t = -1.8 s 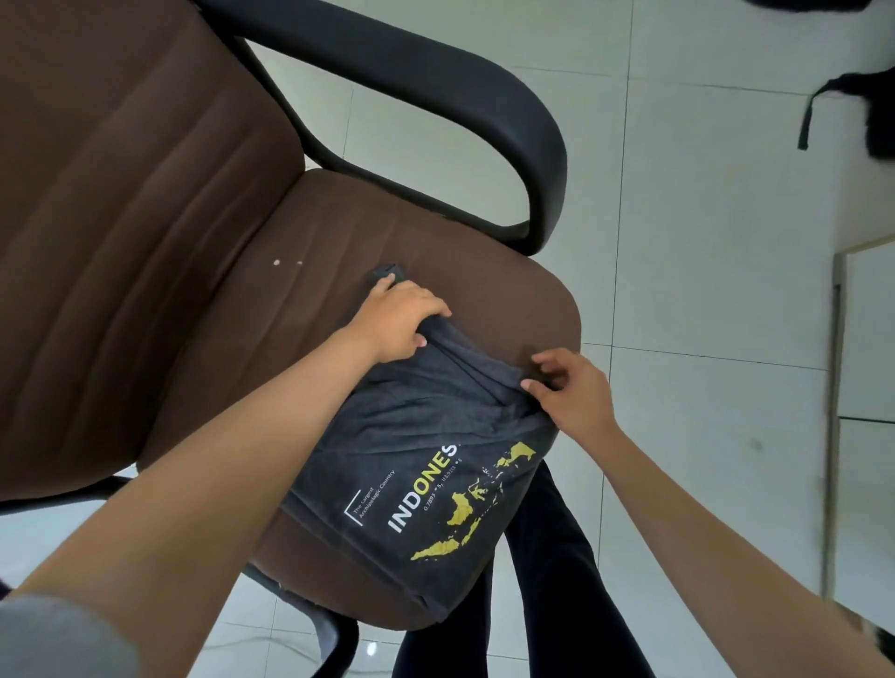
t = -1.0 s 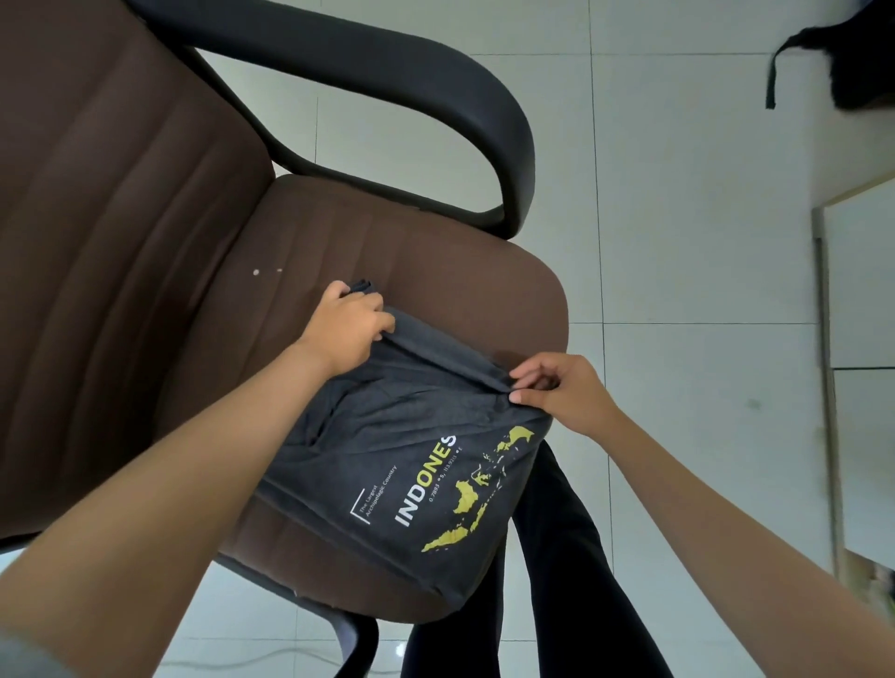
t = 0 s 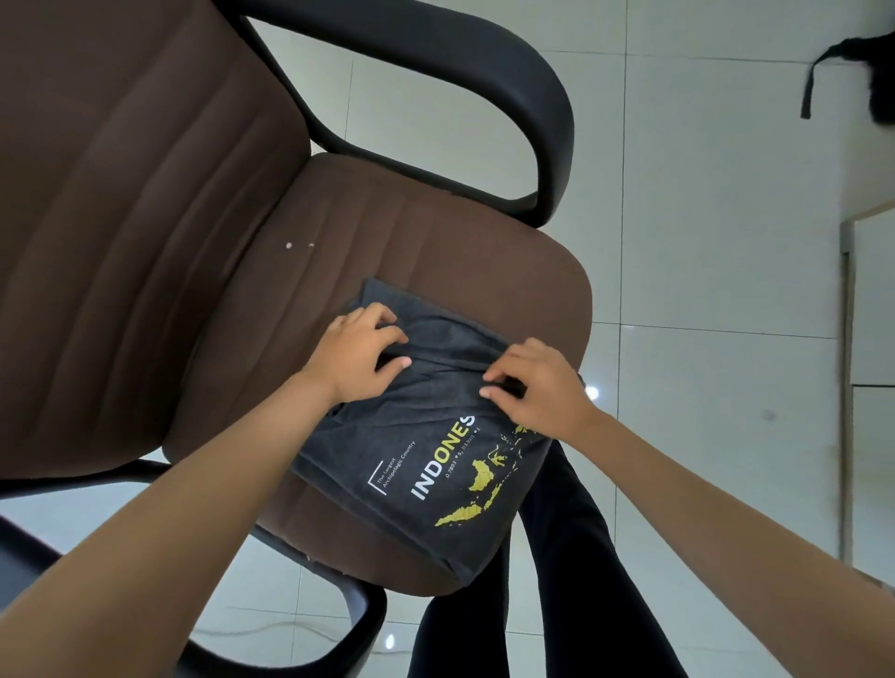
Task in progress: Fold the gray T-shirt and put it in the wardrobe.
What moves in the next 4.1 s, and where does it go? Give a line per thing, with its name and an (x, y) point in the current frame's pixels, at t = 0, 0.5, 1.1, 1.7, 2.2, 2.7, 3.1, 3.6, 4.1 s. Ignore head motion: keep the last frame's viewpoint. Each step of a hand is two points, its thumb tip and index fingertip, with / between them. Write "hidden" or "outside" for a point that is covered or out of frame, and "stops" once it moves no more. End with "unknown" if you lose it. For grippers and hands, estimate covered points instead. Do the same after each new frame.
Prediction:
gray printed T-shirt: (422, 431) (415, 430) (409, 434) (425, 420) (435, 418) (422, 419) stops
left hand: (409, 361)/(403, 344) (367, 422)/(381, 400) (331, 383)/(339, 380) (380, 277)/(381, 269) (390, 283)/(388, 272) (512, 365)/(528, 343) (505, 352)/(506, 350) (500, 355)/(496, 352) (459, 327)/(452, 320)
right hand: (484, 391)/(488, 380) (520, 421)/(518, 408) (525, 399)/(529, 393) (543, 355)/(555, 357) (550, 383)/(584, 352) (550, 398)/(555, 386) (554, 400)/(555, 393) (548, 395)/(552, 393) (557, 378)/(567, 391)

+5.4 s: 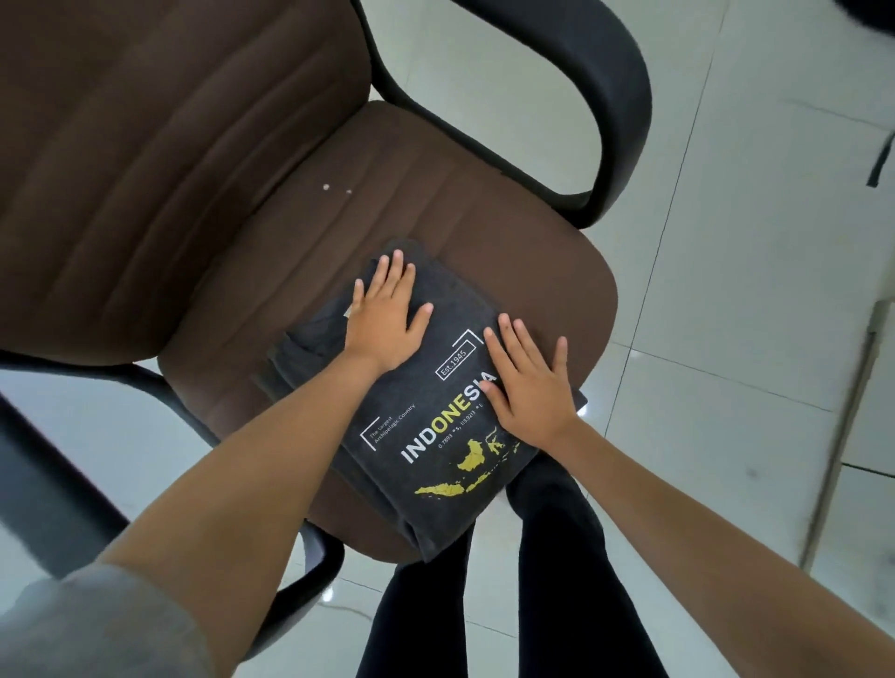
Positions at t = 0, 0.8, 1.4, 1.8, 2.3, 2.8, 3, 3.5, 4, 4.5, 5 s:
gray printed T-shirt: (417, 391) (415, 396) (404, 407) (406, 412) (397, 417) (404, 407) (407, 398) (415, 385) (412, 392) (408, 396) (654, 419)
left hand: (426, 303)/(406, 263) (398, 473)/(373, 471) (408, 511)/(414, 522) (421, 534)/(427, 546) (409, 544)/(418, 552) (403, 522)/(388, 531) (392, 468)/(361, 470) (392, 431)/(350, 420) (313, 387)/(313, 376) (302, 408)/(277, 373) unknown
right hand: (484, 376)/(491, 330) (361, 410)/(312, 425) (319, 422)/(311, 419) (319, 419)/(319, 416) (307, 438)/(303, 435) (369, 361)/(341, 344) (392, 289)/(370, 271) (407, 256)/(397, 251) (411, 299)/(393, 268) (426, 281)/(387, 263) unknown

